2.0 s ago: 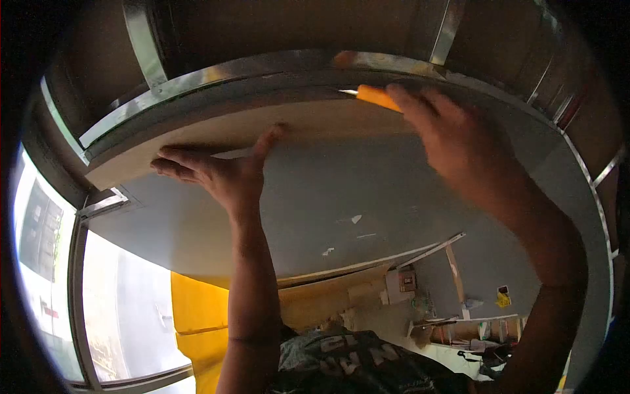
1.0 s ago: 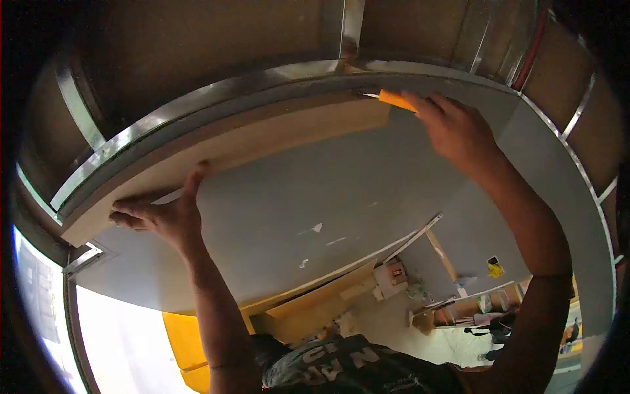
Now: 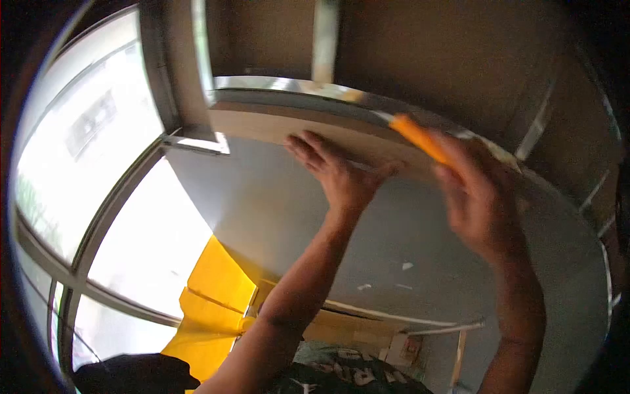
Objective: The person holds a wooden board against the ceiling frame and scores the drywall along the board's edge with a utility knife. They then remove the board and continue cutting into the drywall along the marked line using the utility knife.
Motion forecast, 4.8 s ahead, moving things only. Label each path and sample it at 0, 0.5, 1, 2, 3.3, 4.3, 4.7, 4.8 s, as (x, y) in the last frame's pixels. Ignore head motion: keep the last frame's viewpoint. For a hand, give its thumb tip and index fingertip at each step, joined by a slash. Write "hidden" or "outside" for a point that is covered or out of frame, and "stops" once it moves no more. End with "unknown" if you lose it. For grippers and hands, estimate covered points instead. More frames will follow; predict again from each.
long wooden board: (362, 146) (368, 135) (386, 154) (409, 164) (393, 151) (364, 142) (242, 122) (240, 123)
orange utility knife: (421, 139) (220, 107) (320, 122) (517, 202) (251, 106) (251, 110) (242, 112) (232, 103)
left hand: (391, 160)/(303, 130) (375, 157)/(320, 129) (381, 168)/(326, 134) (377, 162)/(303, 128) (376, 149)/(321, 123) (375, 160)/(352, 138) (373, 157)/(350, 133) (374, 156)/(349, 129)
right hand: (439, 169)/(438, 131) (232, 112)/(229, 98) (232, 129)/(238, 127) (521, 224)/(516, 196) (284, 123)/(262, 96) (265, 121)/(251, 106) (273, 134)/(251, 109) (267, 126)/(244, 101)

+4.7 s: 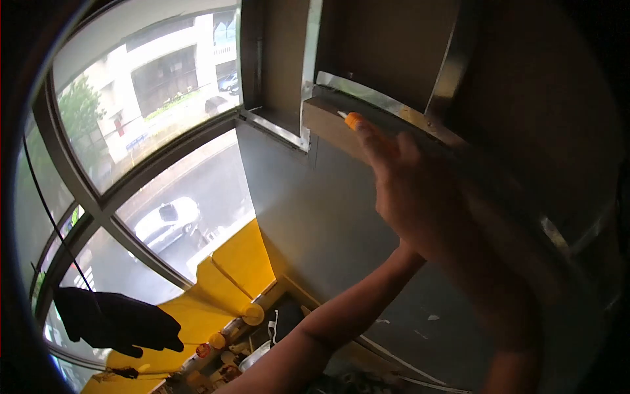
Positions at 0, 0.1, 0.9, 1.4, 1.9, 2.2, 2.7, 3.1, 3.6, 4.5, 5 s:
long wooden board: (340, 128) (338, 129) (321, 122) (316, 118) (345, 130) (355, 138) (369, 142) (431, 182) (462, 207) (481, 226) (479, 221)
orange utility knife: (355, 122) (349, 109) (334, 113) (330, 109) (380, 131) (371, 124) (413, 150) (471, 192) (519, 238) (563, 287) (561, 281)
left hand: (459, 213)/(442, 179) (461, 212)/(443, 176) (458, 214)/(444, 182) (458, 216)/(442, 184) (459, 210)/(438, 177) (448, 203)/(438, 176) (464, 218)/(433, 169) (463, 213)/(406, 163) (466, 232)/(408, 166) (460, 218)/(406, 163) (456, 213)/(407, 162)
right hand: (382, 159)/(366, 123) (379, 149)/(362, 112) (345, 131)/(336, 104) (340, 125)/(342, 116) (388, 154)/(379, 121) (387, 158)/(379, 123) (413, 177)/(406, 136) (472, 224)/(468, 183) (521, 268)/(517, 229) (561, 314)/(566, 285) (559, 298)/(567, 294)

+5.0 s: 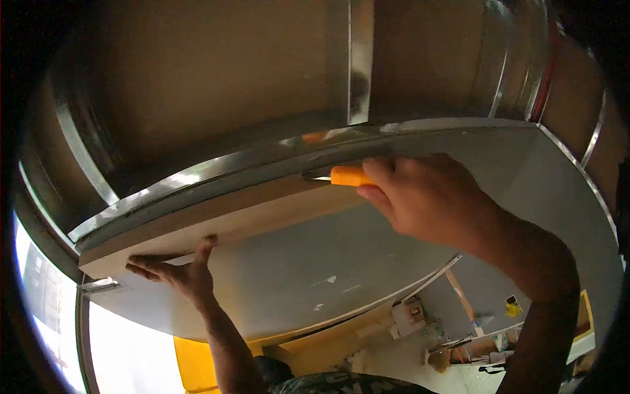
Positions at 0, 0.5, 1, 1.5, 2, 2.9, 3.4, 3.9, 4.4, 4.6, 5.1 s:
long wooden board: (231, 213) (245, 211) (238, 210) (221, 216) (202, 242) (282, 366) (304, 363) (317, 367) (326, 366) (330, 374) (296, 370)
orange utility knife: (354, 176) (428, 164) (513, 206) (419, 213) (422, 198) (387, 349) (396, 360) (391, 368) (383, 368) (385, 374) (380, 369)
left hand: (204, 233)/(130, 254) (202, 233)/(131, 252) (209, 230)/(131, 254) (212, 232)/(130, 256) (149, 268)/(123, 271) (249, 364)/(248, 360) (313, 364)/(301, 344) (325, 372)/(322, 354) (331, 371)/(333, 355) (337, 381)/(333, 361) (303, 372)/(292, 364)
right hand: (373, 194)/(384, 176) (437, 178)/(445, 162) (516, 221)/(524, 205) (403, 193)/(392, 197) (394, 178)/(395, 179) (373, 349)/(372, 344) (390, 366)/(391, 366) (387, 376)/(390, 377) (381, 378)/(383, 378) (382, 384)/(385, 384) (373, 374)/(378, 374)

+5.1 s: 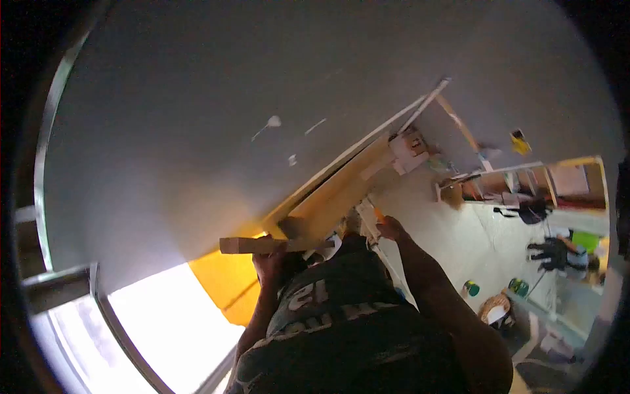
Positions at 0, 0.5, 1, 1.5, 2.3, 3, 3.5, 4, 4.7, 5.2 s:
long wooden board: (276, 245) (245, 264) (225, 287) (202, 305) (188, 211) hidden hidden hidden hidden hidden
orange utility knife: (380, 216) (368, 192) (298, 187) (232, 265) (253, 166) hidden hidden hidden (376, 104) (341, 140)
left hand: (283, 245)/(271, 239) (250, 261)/(236, 255) (229, 297)/(217, 292) (196, 326)/(191, 321) (136, 319)/(128, 301) unknown
right hand: (374, 223)/(380, 221) (362, 195)/(367, 193) (294, 192)/(299, 187) (240, 284)/(242, 271) (235, 183)/(229, 148) unknown

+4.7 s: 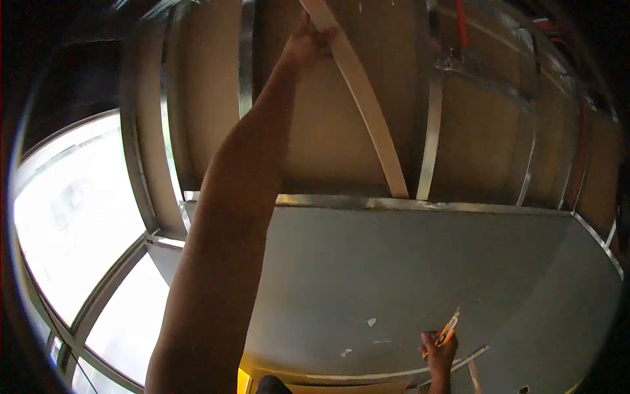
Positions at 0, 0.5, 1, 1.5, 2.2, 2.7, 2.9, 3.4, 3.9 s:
long wooden board: (346, 64) (342, 63) (341, 77) (348, 87) (351, 94) (349, 93) (352, 97) (346, 89) hidden
orange utility knife: (446, 332) (420, 343) (421, 348) (407, 355) (390, 357) (402, 374) (406, 378) (386, 362) hidden
left hand: (329, 29)/(319, 12) (328, 29)/(315, 18) (323, 49)/(301, 29) (351, 60)/(343, 30) (349, 60)/(334, 45) (348, 65)/(331, 41) (345, 71)/(339, 42) (374, 69)/(373, 43) unknown
right hand: (421, 334)/(430, 332) (400, 346)/(411, 345) (402, 349)/(412, 348) (388, 361)/(402, 348) (374, 363)/(378, 362) (386, 378)/(389, 377) (392, 381)/(395, 383) (373, 370)/(375, 367) unknown

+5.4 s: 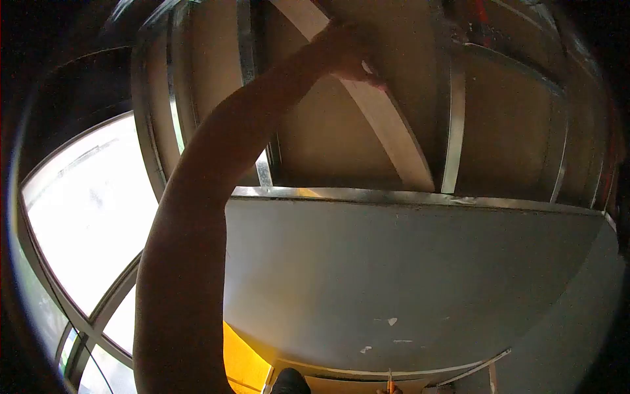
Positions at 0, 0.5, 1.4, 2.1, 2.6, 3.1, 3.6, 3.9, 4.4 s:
long wooden board: (362, 89) (368, 92) (342, 85) hidden hidden hidden hidden hidden hidden
orange utility knife: (390, 385) (393, 391) (383, 387) (368, 381) (356, 392) (305, 363) (283, 367) (201, 302) (174, 268)
left hand: (379, 88)/(373, 47) (388, 84)/(381, 52) (325, 227)/(330, 194) (174, 344)/(166, 338) (133, 287)/(124, 267) (134, 291)/(125, 270) (131, 286)/(122, 267) stops
right hand: (383, 381)/(386, 376) (388, 389)/(390, 384) (372, 386)/(377, 382) (363, 385)/(366, 383) (348, 391)/(354, 391) (295, 359)/(304, 360) (272, 363)/(278, 363) (192, 292)/(197, 298) (164, 255)/(167, 261)

